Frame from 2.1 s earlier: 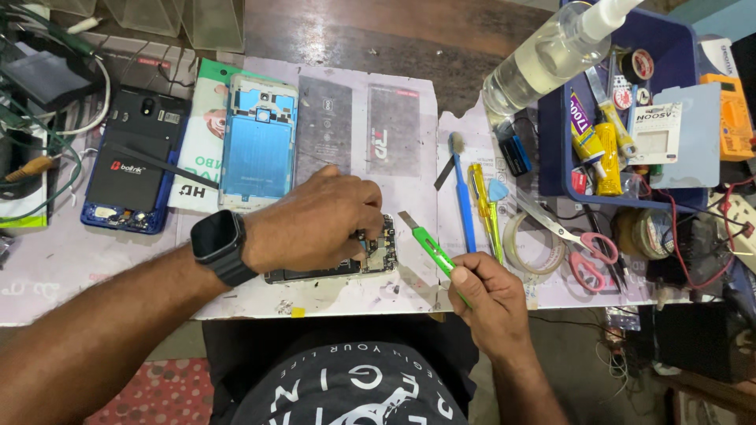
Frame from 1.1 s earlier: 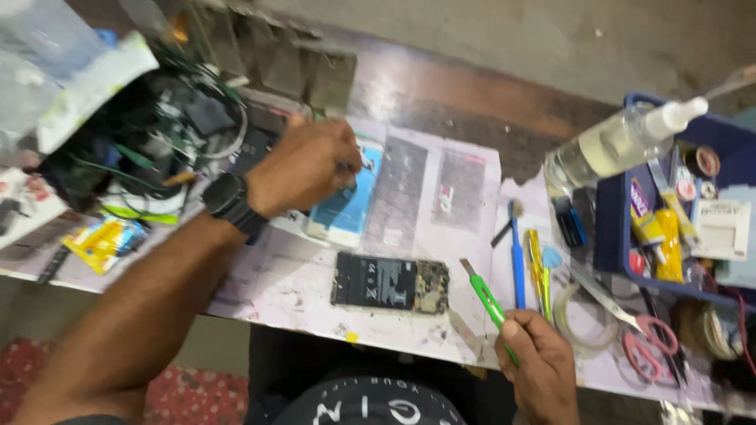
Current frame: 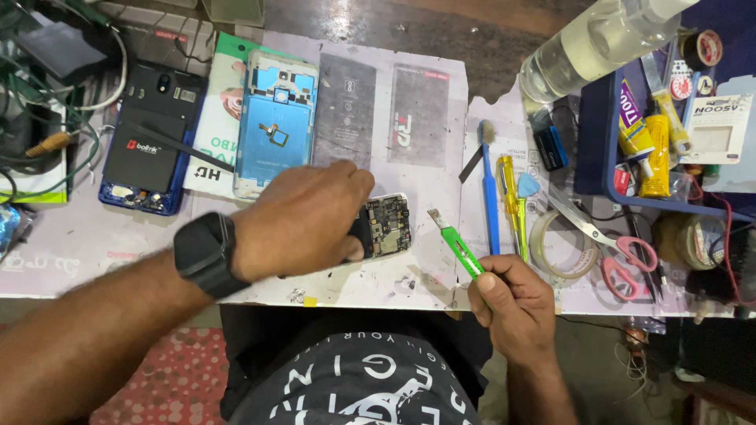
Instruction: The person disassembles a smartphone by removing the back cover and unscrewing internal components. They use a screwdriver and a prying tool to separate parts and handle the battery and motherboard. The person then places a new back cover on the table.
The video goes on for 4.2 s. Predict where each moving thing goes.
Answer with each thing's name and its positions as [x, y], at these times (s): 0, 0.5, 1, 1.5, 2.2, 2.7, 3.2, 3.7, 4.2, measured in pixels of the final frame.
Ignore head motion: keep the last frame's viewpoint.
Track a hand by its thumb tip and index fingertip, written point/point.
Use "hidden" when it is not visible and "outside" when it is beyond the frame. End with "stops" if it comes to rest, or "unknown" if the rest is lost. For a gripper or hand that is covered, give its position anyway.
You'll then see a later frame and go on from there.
opened smartphone with black battery: [364, 231] [346, 221] stops
green utility knife: [465, 255] [451, 254] [432, 232] [425, 231] [428, 228] [428, 228] [440, 255] stops
left hand: [354, 249]/[352, 199] [363, 205]/[366, 184] [356, 207]/[369, 188] [353, 206]/[372, 192] stops
right hand: [488, 278]/[477, 269] [469, 277]/[462, 266] [443, 249]/[447, 232] [439, 246]/[441, 232] [452, 239]/[441, 240] [454, 239]/[443, 241] [455, 269]/[460, 258] [452, 269]/[455, 257] [463, 270]/[453, 267]

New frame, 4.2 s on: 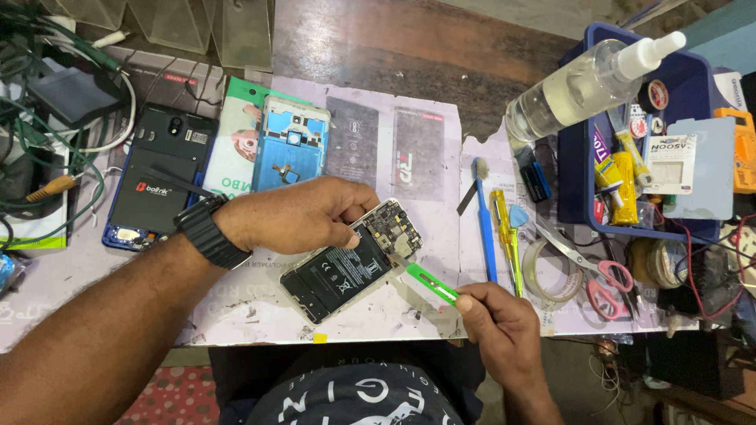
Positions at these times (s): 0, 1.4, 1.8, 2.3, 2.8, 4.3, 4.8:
opened smartphone with black battery: [351, 261] [351, 259] [355, 255] [326, 149] [193, 41] [383, 220] [388, 225]
green utility knife: [441, 287] [440, 292] [460, 298] [448, 287] [282, 242] [479, 275] [472, 282]
left hand: [355, 245]/[383, 230] [353, 242]/[380, 229] [358, 239]/[384, 223] [312, 104]/[344, 87] outside [359, 149]/[425, 197] [368, 158]/[428, 208]
right hand: [463, 300]/[453, 297] [463, 308]/[456, 307] [469, 315]/[479, 301] [439, 307]/[441, 283] [300, 264]/[307, 243] [473, 304]/[484, 274] [467, 304]/[486, 279]

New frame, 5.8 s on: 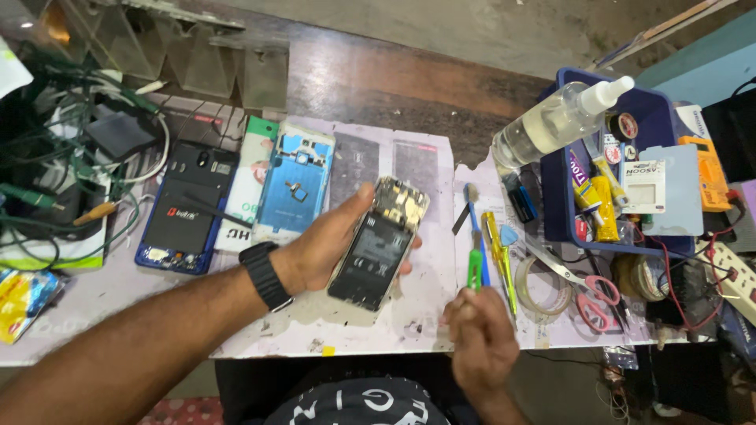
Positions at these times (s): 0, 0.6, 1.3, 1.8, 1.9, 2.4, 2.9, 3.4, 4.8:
green utility knife: [475, 272] [465, 368] [411, 365] [407, 360] [398, 361] [392, 357] [481, 372] [484, 301] [509, 211]
left hand: [366, 181]/[415, 213] [364, 183]/[406, 210] [363, 183]/[409, 211] [367, 186]/[404, 212] [365, 184]/[402, 208] [363, 181]/[399, 207] [372, 183]/[407, 212] stops
right hand: [465, 313]/[470, 292] [452, 371]/[459, 354] [400, 354]/[393, 339] [389, 347]/[385, 338] [387, 361]/[379, 343] [385, 350]/[371, 344] [443, 362]/[454, 348] [472, 342]/[498, 278] [511, 284]/[523, 265]

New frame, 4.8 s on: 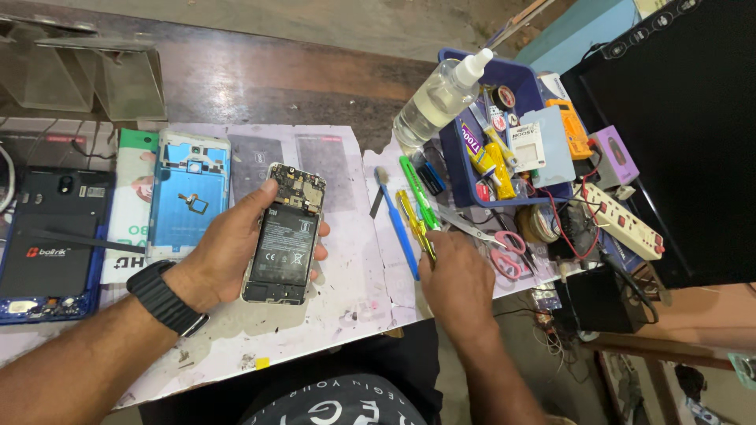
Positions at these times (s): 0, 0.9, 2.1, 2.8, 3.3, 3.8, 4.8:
yellow-handled screwdriver: [415, 224] [407, 206] [398, 264] [367, 306] [346, 319] [340, 335] [328, 338]
left hand: [269, 182]/[315, 206] [282, 210]/[317, 222] [242, 178]/[321, 210] [259, 187]/[314, 210] [265, 189]/[308, 212] [255, 186]/[302, 207] [252, 184]/[298, 206]
right hand: [424, 255]/[430, 235] [401, 216]/[412, 189] [384, 273]/[398, 248] [338, 310]/[349, 287] [313, 318]/[319, 302] [309, 319]/[304, 306] [306, 325]/[303, 319]

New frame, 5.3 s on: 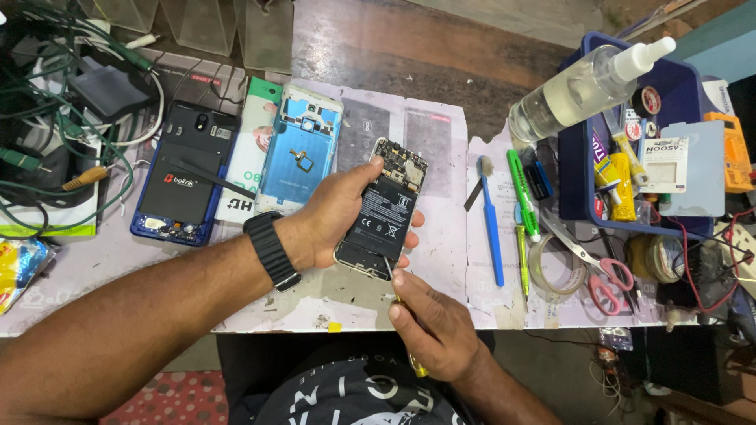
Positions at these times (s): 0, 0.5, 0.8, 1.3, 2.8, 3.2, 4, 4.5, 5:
yellow-handled screwdriver: [404, 321] [404, 321] [404, 321] [404, 322] [406, 323] [415, 322] [408, 315] [411, 294] [433, 287]
right hand: [396, 307]/[397, 302] [395, 309]/[396, 304] [396, 308]/[396, 305] [397, 309]/[398, 304] [396, 294]/[396, 293] [398, 292]/[402, 291] [393, 291]/[396, 289] [409, 300]/[408, 279] [423, 287]/[431, 270]

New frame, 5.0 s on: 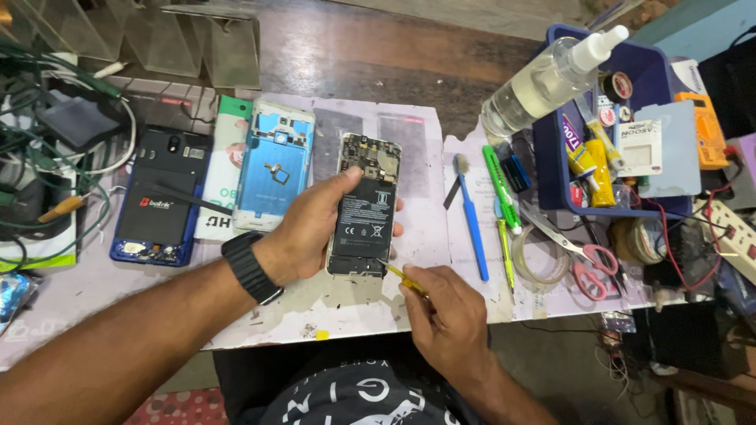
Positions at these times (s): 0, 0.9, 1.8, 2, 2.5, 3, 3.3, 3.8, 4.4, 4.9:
opened smartphone with black battery: [364, 205] [409, 222] [417, 215] [415, 217] [399, 223] [398, 227] [399, 230] [400, 231] [391, 231] [390, 231]
yellow-handled screwdriver: [413, 286] [433, 283] [431, 279] [430, 281] [474, 274] [451, 290] [447, 286] [440, 286] [446, 286] [452, 293]
left hand: [355, 172]/[390, 188] [394, 258]/[404, 206] [401, 265]/[427, 235] [393, 271]/[424, 244] [361, 270]/[426, 250] [377, 250]/[421, 248] [375, 255]/[425, 248] [376, 262]/[424, 253] [361, 271]/[421, 242] [362, 274]/[418, 239]
right hand: [405, 286]/[410, 268] [433, 291]/[436, 276] [428, 286]/[434, 271] [426, 288]/[433, 272] [470, 284]/[477, 270] [453, 301]/[458, 285] [454, 303]/[454, 286] [444, 304]/[450, 295] [446, 296]/[447, 284] [445, 295]/[450, 282]

